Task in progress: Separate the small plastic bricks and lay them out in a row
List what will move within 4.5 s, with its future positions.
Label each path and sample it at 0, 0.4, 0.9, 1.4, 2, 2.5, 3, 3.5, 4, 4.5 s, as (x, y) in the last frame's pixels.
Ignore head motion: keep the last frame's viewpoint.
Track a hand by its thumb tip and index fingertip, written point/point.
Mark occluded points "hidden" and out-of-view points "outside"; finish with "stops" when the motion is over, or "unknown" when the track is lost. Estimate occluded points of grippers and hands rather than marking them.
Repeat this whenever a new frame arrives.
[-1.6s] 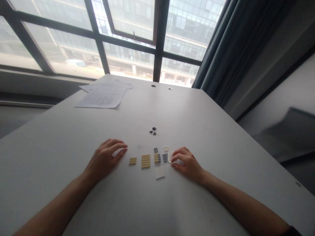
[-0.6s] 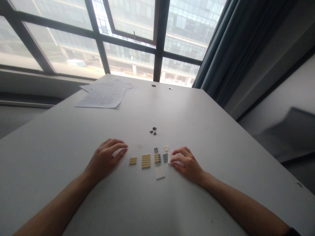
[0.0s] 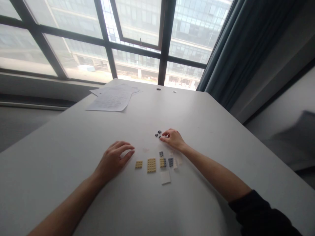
small black brick: (160, 137) (162, 137) (164, 141) (164, 142) (166, 145) (165, 145) (156, 145) (156, 148) (155, 150) (155, 151)
small black brick: (157, 135) (157, 135) (158, 137) (156, 138) (155, 142) (155, 144) (154, 146) (153, 148) (152, 151) (152, 152)
left hand: (133, 151)/(134, 149) (151, 138)/(153, 134) (158, 138)/(156, 140) (155, 139)/(157, 139) (155, 142)/(154, 143) (153, 144)/(154, 145) (152, 146)/(152, 147) (151, 147)/(152, 149) (150, 152)/(150, 154) (151, 151)/(150, 153)
right hand: (161, 138)/(162, 136) (163, 138)/(161, 137) (169, 141)/(164, 142) (166, 142)/(163, 142) (172, 142)/(168, 144) (166, 145)/(165, 145) (158, 145)/(158, 145) (157, 147)/(156, 148) (156, 151)/(155, 151) (157, 150)/(156, 150)

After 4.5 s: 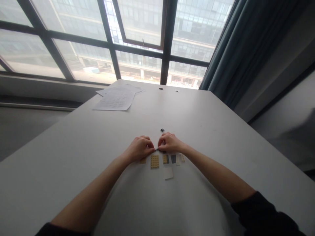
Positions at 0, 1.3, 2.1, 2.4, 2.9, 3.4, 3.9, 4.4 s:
small black brick: (158, 149) (165, 147) stops
small black brick: (156, 149) (163, 147) stops
black square brick: (162, 130) (162, 130) (162, 130) (162, 130) (163, 130) (161, 139) stops
left hand: (154, 149)/(154, 151) (161, 146)/(160, 148) (161, 146)/(161, 148) (160, 144)/(159, 146) (150, 141)/(149, 144) (159, 143)/(160, 142) stops
right hand: (160, 148)/(159, 148) (166, 145)/(165, 145) (166, 146)/(165, 146) (167, 139)/(166, 137) (164, 133)/(160, 132) (161, 142)/(159, 138) (162, 142)/(161, 139) (163, 144)/(163, 141)

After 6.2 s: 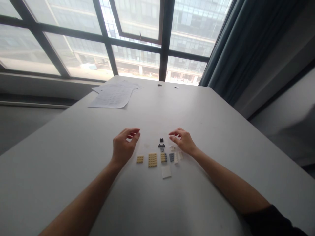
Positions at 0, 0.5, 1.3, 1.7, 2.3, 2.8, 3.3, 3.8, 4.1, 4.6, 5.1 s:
gray wedge plate: (172, 157) (172, 157) (172, 157) (172, 157) (172, 157) (172, 157) (172, 155) (210, 151) (213, 151) hidden hidden
cream studded plate: (180, 156) (180, 156) (181, 156) (209, 153) (222, 153) stops
left hand: (139, 133)/(139, 131) (129, 153)/(131, 147) (132, 159)/(135, 154) (131, 160)/(135, 155) stops
right hand: (170, 136)/(168, 135) (184, 172)/(182, 160) (182, 169)/(180, 157) (214, 161)/(209, 156) (227, 163)/(221, 156) (209, 160)/(207, 152) (165, 174)/(170, 160) (209, 160)/(208, 153) (212, 161)/(212, 153) (203, 155)/(201, 147) (195, 146)/(188, 144)

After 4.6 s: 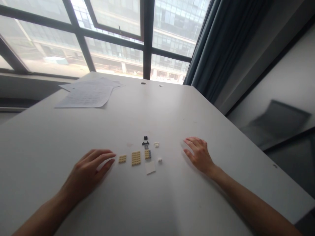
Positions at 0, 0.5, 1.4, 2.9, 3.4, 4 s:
tan and gray brick block: (148, 154) (148, 154) (148, 154) (192, 146) stops
right hand: (186, 149)/(183, 142) (179, 142)/(173, 140) (162, 158)/(158, 151) (195, 152)/(192, 147) (192, 152)/(189, 147) (167, 173)/(162, 160)

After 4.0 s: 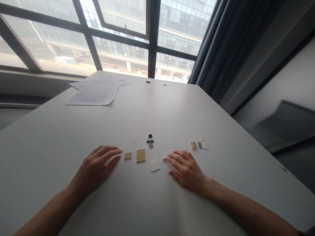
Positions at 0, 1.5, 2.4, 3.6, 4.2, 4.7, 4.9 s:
white flat tile: (155, 165) (155, 165) (181, 163) (201, 158) stops
left hand: (118, 159)/(122, 154) (125, 167)/(130, 152) (156, 188)/(163, 157) (127, 190)/(134, 156) (203, 188)/(195, 157) (153, 169)/(156, 143) (150, 167)/(155, 144)
right hand: (171, 171)/(166, 158) (157, 188)/(154, 166) (187, 199)/(180, 167) (210, 180)/(204, 157) unknown

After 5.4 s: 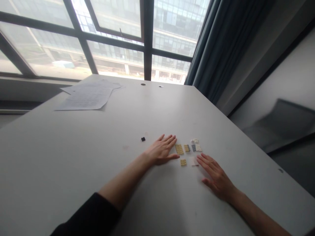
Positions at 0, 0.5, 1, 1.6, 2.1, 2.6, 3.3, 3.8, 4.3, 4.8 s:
black square brick: (143, 139) (143, 139) (161, 135) (181, 131) stops
large tan plate: (179, 149) (179, 149) (179, 149) (179, 149) (179, 149) (179, 149) (179, 149) (145, 152) hidden hidden
gray wedge plate: (194, 147) (194, 147) (194, 147) (194, 147) (194, 147) (194, 147) (193, 148) (163, 157) (127, 169) (127, 169)
left hand: (179, 156)/(177, 139) (185, 155)/(182, 136) (144, 156)/(146, 139) (184, 137)/(182, 128) (8, 150)/(52, 130) outside/(126, 185) (106, 204)/(110, 169) (112, 198)/(108, 160) (96, 189)/(90, 153) (69, 175)/(71, 155)
right hand: (202, 181)/(197, 160) (202, 180)/(197, 160) (201, 181)/(197, 161) (202, 179)/(197, 160) (234, 151)/(216, 142) outside/(149, 185) (183, 176)/(187, 145) (142, 166)/(136, 145) (164, 191)/(158, 152) (54, 201)/(63, 156)

